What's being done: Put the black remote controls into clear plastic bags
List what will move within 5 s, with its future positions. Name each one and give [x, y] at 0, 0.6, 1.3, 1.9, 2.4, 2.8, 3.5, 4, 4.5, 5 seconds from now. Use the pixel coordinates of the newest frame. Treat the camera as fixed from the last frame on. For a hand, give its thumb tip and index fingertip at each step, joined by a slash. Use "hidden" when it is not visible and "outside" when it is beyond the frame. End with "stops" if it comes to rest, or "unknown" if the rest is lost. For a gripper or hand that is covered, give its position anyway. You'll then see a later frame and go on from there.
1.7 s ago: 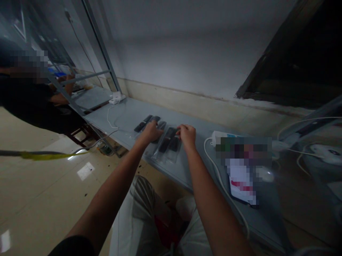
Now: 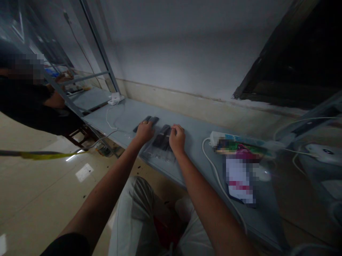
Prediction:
black remote with white label: [151, 124] [150, 126] [155, 119] [155, 121] [153, 122] [151, 123] [152, 125] [152, 124] [140, 121] [151, 123]
clear plastic bag: [152, 123] [151, 124] [157, 119] [156, 119] [155, 119] [157, 114] [167, 114] [170, 110] [172, 114] [167, 111]
left hand: [154, 129]/[154, 124] [149, 133]/[148, 126] [150, 133]/[148, 122] [147, 133]/[144, 128] [145, 132]/[142, 129] [147, 133]/[144, 127] [147, 134]/[145, 129] [146, 134]/[145, 131] [144, 127]/[140, 127] [152, 131]/[145, 127]
right hand: [174, 129]/[170, 128] [166, 133]/[161, 133] [159, 113]/[158, 114] [163, 108]/[160, 112] [164, 109]/[161, 112] [163, 104]/[159, 104] [183, 104]/[176, 101] [165, 109]/[164, 110] [179, 110]/[175, 108] [157, 111]/[155, 115]

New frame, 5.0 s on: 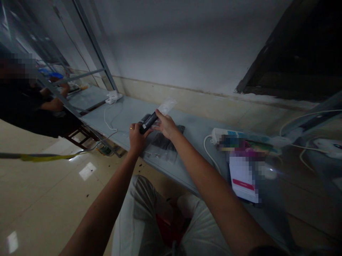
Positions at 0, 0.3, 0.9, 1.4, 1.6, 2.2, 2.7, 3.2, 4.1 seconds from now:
black remote with white label: [149, 122] [152, 122] [154, 121] [154, 122] [154, 122] [155, 122] [157, 120] stops
clear plastic bag: [166, 108] [168, 109] [177, 110] [177, 111] [177, 111] [177, 111] [180, 108] stops
left hand: [151, 130]/[144, 126] [151, 129]/[144, 126] [142, 126]/[142, 127] [142, 126]/[141, 128] [142, 126]/[141, 128] [142, 126]/[142, 127] [149, 130]/[146, 124] [137, 123]/[141, 127] [139, 125]/[141, 125]
right hand: [156, 109]/[154, 114] [154, 117]/[154, 115] [162, 114]/[162, 113] [162, 115]/[162, 115] [162, 115]/[162, 115] [163, 114]/[163, 115] [166, 111]/[166, 113] stops

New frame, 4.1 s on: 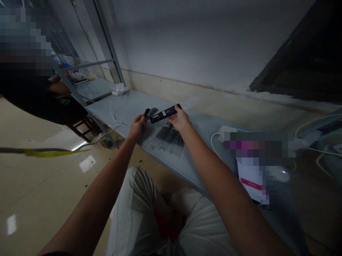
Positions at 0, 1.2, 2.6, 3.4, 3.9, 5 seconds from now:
black remote with white label: [165, 114] [163, 114] [148, 112] [150, 114] [152, 114] [163, 111]
clear plastic bag: [189, 104] [187, 104] [181, 107] [187, 106] [186, 104] [181, 105]
left hand: [145, 116]/[147, 117] [148, 118]/[151, 117] [136, 114]/[137, 116] [137, 114]/[138, 117] [139, 115]/[140, 117] [144, 116]/[146, 117]
right hand: [175, 106]/[174, 108] [173, 106]/[173, 107] [187, 102]/[184, 100] [180, 104]/[179, 101] [172, 105]/[175, 101] [166, 107]/[169, 107]

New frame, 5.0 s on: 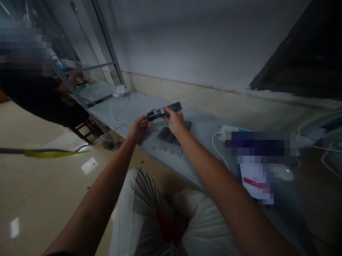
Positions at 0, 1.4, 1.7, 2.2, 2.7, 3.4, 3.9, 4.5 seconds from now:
black remote with white label: [164, 112] [162, 110] [165, 111] [169, 110] [176, 114] [167, 133] [167, 134] [165, 136]
clear plastic bag: [181, 105] [163, 110] [164, 111] [166, 112] [173, 117] [166, 135] [165, 136] [164, 139]
right hand: [166, 108]/[169, 107] [161, 108]/[164, 108] [168, 106]/[169, 106] [169, 105]/[170, 106] [177, 106]/[180, 104] [173, 123]/[175, 120] [173, 121]/[177, 119] [167, 118]/[171, 118]

